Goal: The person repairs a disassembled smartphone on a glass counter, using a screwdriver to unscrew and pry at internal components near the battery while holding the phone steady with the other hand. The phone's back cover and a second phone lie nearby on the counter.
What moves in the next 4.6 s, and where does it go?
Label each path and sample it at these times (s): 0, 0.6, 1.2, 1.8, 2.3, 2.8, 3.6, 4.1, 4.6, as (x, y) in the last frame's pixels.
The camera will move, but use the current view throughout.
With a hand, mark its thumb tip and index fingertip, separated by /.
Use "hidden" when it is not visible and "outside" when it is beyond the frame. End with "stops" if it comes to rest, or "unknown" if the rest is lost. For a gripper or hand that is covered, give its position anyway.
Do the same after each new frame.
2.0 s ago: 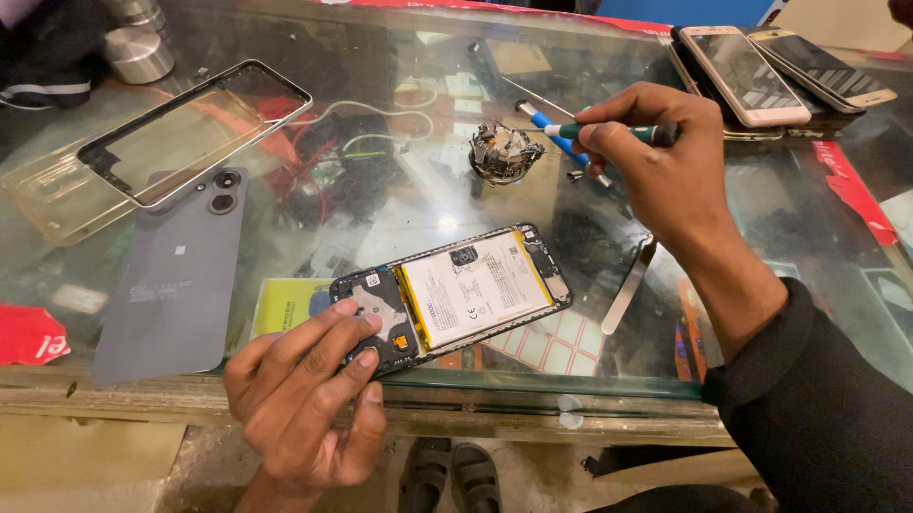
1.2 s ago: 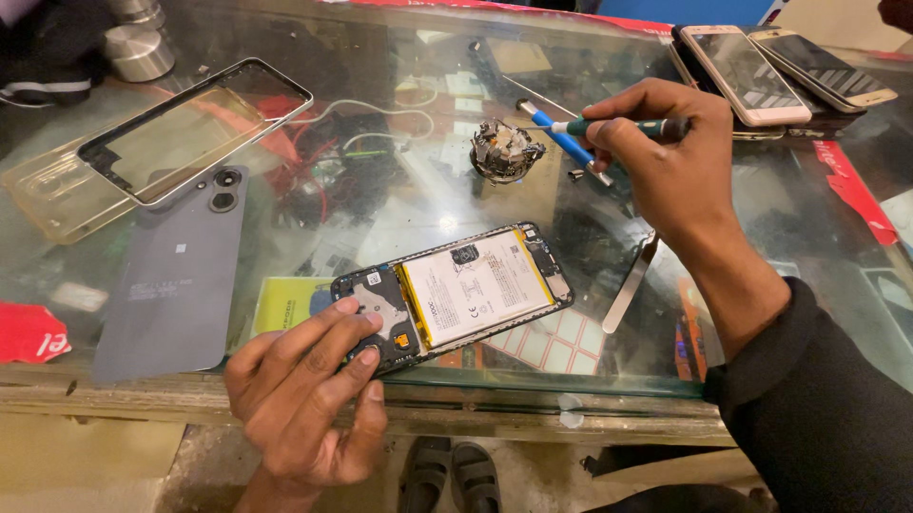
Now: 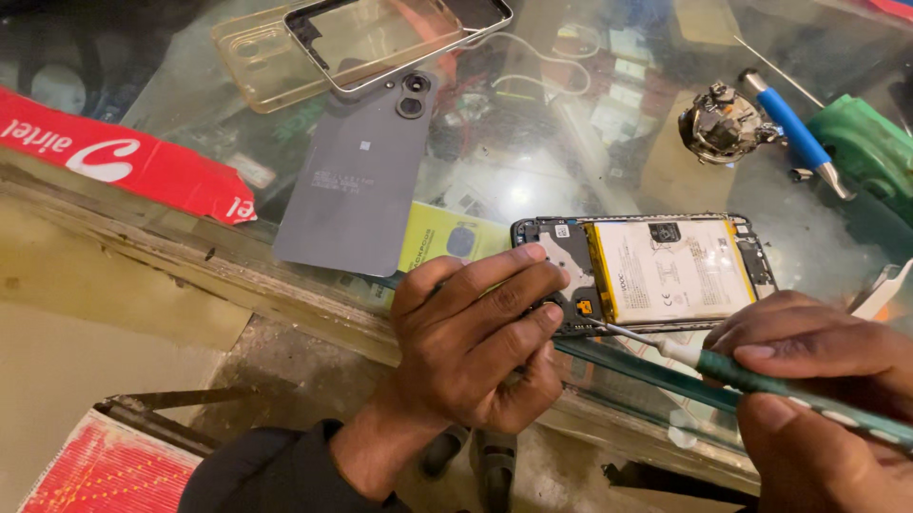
green precision screwdriver: (749, 379) (723, 377) (718, 374) (727, 365) (801, 277) (727, 240) (701, 257) (641, 272) (646, 287)
right hand: (763, 395)/(766, 363) (727, 397)/(722, 360) (727, 388)/(719, 359) (748, 384)/(728, 350) (814, 321)/(842, 266) (699, 273)/(908, 177) (638, 301)/(831, 228) (600, 298)/(761, 215) (595, 317)/(743, 211)

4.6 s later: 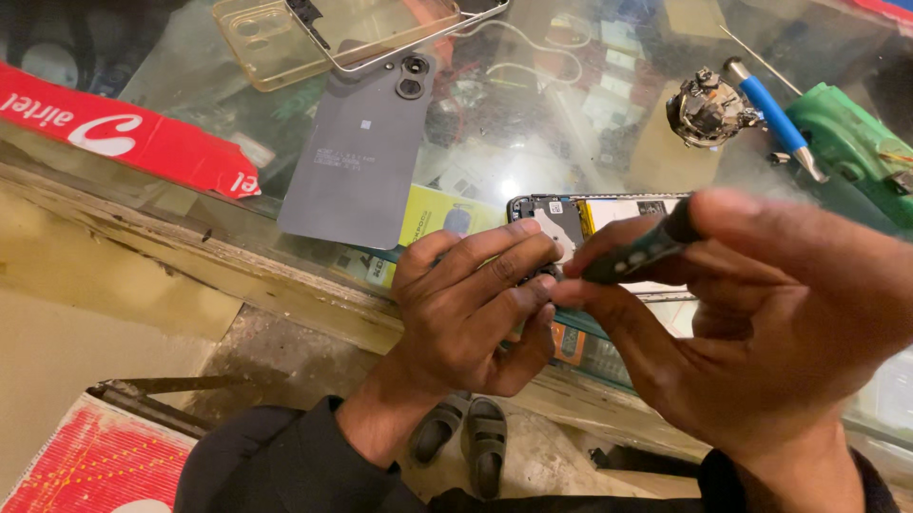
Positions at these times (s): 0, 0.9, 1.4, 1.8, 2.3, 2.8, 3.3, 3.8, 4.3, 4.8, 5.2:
green precision screwdriver: (635, 252) (648, 249) (655, 251) (661, 283) (665, 242) (663, 250) (643, 276) (681, 279) (814, 271) (792, 345) (806, 344)
right hand: (588, 284)/(721, 178) (613, 292)/(634, 248) (603, 289)/(718, 203) (586, 294)/(614, 250) (618, 298)/(651, 248) (619, 298)/(614, 228) (615, 291)/(696, 219) (603, 289)/(775, 200) (767, 288)/outside (740, 340)/(791, 319) (756, 340)/(767, 323)

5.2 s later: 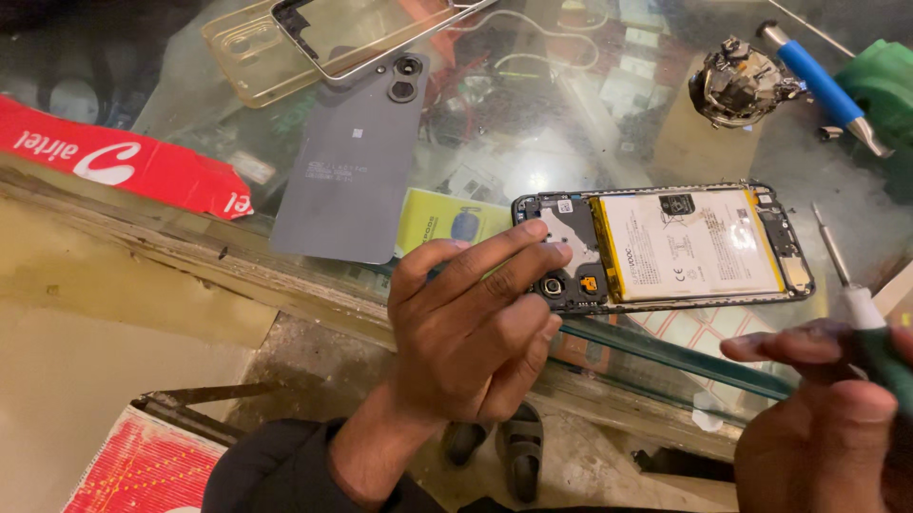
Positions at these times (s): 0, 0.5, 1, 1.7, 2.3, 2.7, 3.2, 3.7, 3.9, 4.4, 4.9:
green precision screwdriver: (877, 349) (748, 240) (748, 230) (715, 256) (662, 254) (672, 237) (876, 200) (859, 217) (887, 249) outside outside
left hand: (548, 315)/(534, 313) (540, 317)/(560, 303) (550, 308)/(559, 307) (545, 308)/(557, 295) (542, 302)/(569, 271) (542, 301)/(554, 288) (546, 307)/(540, 282) (544, 311)/(540, 279) (546, 306)/(538, 283) (544, 307)/(549, 284) (540, 324)/(554, 270)
right hand: (813, 345)/(826, 324) (722, 252)/(682, 247) (705, 246)/(741, 202) (641, 278)/(666, 208) (608, 301)/(604, 228) (602, 273)/(666, 185) (834, 191)/outside (753, 182)/(847, 192) (795, 210)/(875, 207) unknown

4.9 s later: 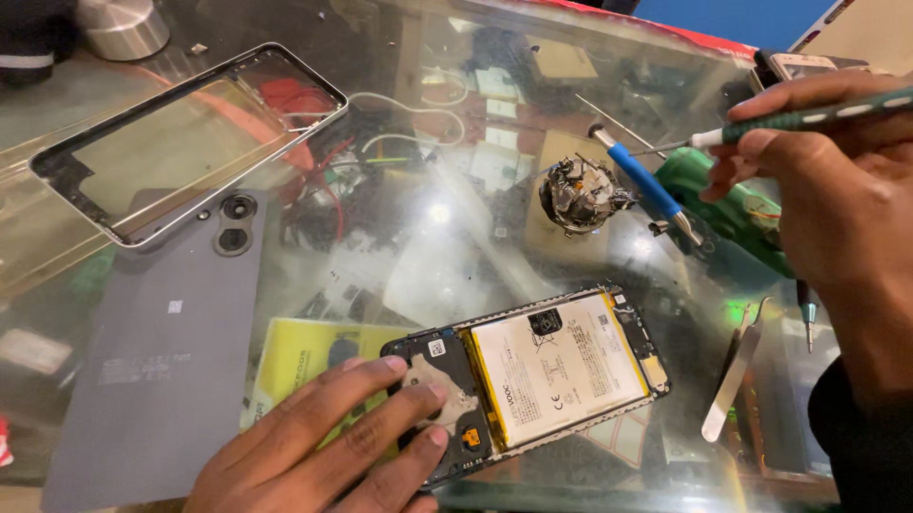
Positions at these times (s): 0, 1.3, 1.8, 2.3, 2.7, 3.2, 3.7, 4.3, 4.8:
green precision screwdriver: (778, 124) (728, 201) (634, 383) (623, 399) (624, 399) (622, 401) (627, 405) (626, 407) (585, 362)
left hand: (433, 484)/(439, 424) (436, 478)/(428, 402) (436, 472)/(427, 408) (436, 473)/(423, 417) (437, 474)/(428, 414) (439, 473)/(427, 419) (432, 452)/(425, 424) (430, 454)/(424, 423) (426, 477)/(418, 413)
right hand: (765, 131)/(750, 113) (721, 228)/(700, 221) (648, 391)/(620, 355) (633, 410)/(605, 378) (636, 408)/(607, 376) (637, 411)/(608, 379) (643, 416)/(613, 382) (628, 421)/(603, 381) (526, 412)/(525, 356)

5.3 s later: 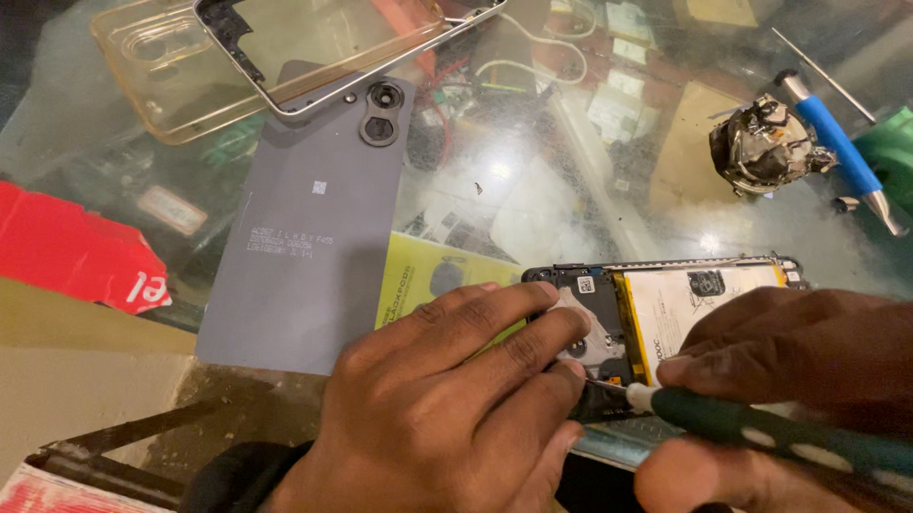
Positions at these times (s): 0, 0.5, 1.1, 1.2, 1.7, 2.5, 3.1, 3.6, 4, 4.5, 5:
green precision screwdriver: (742, 425) (767, 425) (767, 401) (757, 412) (723, 411) outside outside outside outside outside outside
left hand: (561, 423)/(559, 372) (565, 406)/(560, 367) (562, 419)/(558, 375) (562, 421)/(554, 381) (562, 423)/(561, 373) (538, 423)/(525, 378) stops
right hand: (709, 451)/(692, 369) (652, 427)/(625, 377) (849, 293)/(585, 351) (906, 312)/(625, 369) (678, 399)/(677, 350) outside outside outside outside outside outside

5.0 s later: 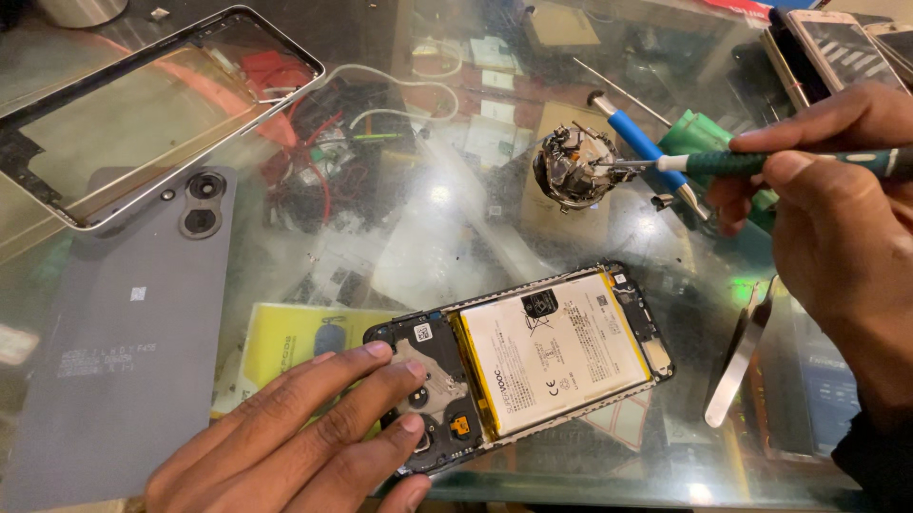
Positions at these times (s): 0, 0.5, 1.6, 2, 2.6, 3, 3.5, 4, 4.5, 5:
green precision screwdriver: (749, 164) (757, 160) (760, 150) (644, 302) (617, 321) (615, 325) (648, 303) (644, 322) (632, 331) (631, 331)
left hand: (418, 469)/(394, 429) (417, 469)/(398, 428) (422, 459)/(399, 426) (427, 459)/(410, 417) (425, 460)/(411, 409) (431, 455)/(412, 407) (429, 466)/(377, 411) (430, 472)/(414, 388) (435, 460)/(434, 383) (433, 454)/(442, 369)
right hand: (791, 163)/(752, 152) (802, 155)/(770, 150) (830, 155)/(789, 152) (728, 292)/(684, 270) (685, 314)/(638, 287) (682, 319)/(643, 293) (721, 288)/(677, 275) (711, 307)/(674, 291) (690, 312)/(660, 297) (692, 317)/(660, 303)

